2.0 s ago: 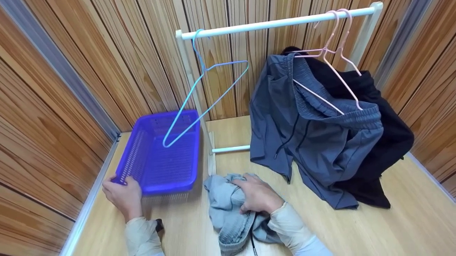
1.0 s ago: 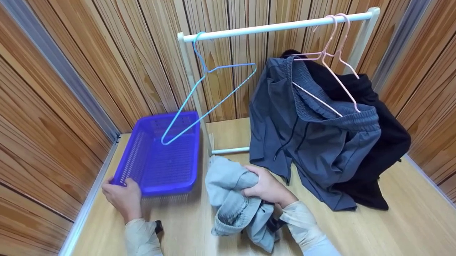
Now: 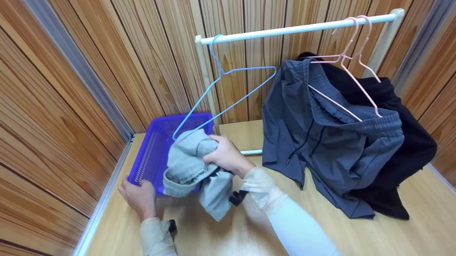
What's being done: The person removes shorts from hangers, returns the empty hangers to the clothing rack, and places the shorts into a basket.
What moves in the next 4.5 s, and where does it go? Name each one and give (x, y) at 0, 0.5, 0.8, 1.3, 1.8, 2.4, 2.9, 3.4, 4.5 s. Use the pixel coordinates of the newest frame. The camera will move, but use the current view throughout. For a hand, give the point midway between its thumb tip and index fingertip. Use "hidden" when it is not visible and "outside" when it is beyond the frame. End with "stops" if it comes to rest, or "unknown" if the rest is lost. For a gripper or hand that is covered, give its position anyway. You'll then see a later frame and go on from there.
light gray-green shorts: (196, 171) (181, 153) (178, 130) (173, 144) (174, 147) stops
left hand: (136, 179) (136, 180) (136, 179) (136, 179) (136, 179) (136, 179) (136, 179) (145, 171) (204, 138)
right hand: (206, 150) (193, 137) (200, 121) (185, 128) (184, 125) unknown

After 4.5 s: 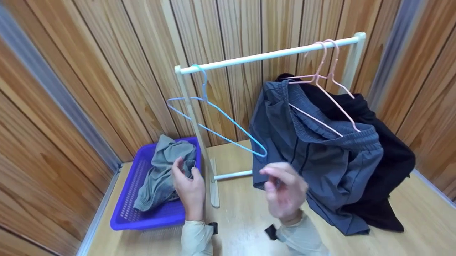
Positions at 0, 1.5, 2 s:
left hand: (190, 163) (202, 129) (202, 121)
right hand: (271, 176) (360, 123) (352, 125)

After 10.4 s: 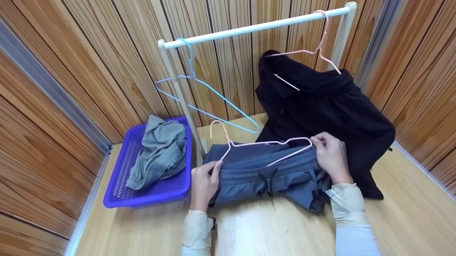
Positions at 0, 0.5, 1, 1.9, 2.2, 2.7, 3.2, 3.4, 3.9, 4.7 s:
pink wire hanger: (241, 156) (238, 157) (236, 158) (237, 160) (239, 162) (242, 165) (242, 164) (242, 164) (246, 161) (262, 154)
right hand: (316, 140) (305, 145) (293, 161) (306, 138) (292, 139) (282, 154) (282, 156) (282, 156) (287, 154) (307, 147)

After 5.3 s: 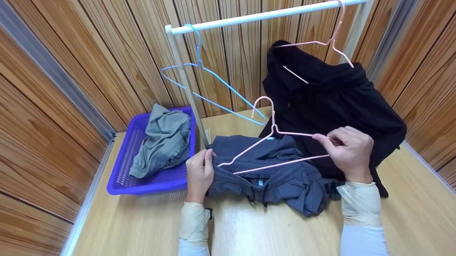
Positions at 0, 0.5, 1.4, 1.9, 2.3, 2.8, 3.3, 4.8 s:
pink wire hanger: (276, 144) (280, 144) (291, 140) (291, 139) (292, 137) (291, 137) (293, 136) (317, 84)
right hand: (324, 141) (329, 140) (342, 138) (341, 137) (342, 136) (341, 136) (342, 134) (351, 121)

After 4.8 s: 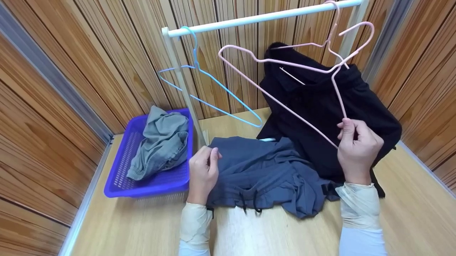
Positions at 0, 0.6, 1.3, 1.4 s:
pink wire hanger: (313, 85) (308, 84) (293, 83) (291, 82)
left hand: (221, 153) (214, 146) (196, 122) (196, 119)
right hand: (347, 122) (344, 120) (331, 118) (330, 117)

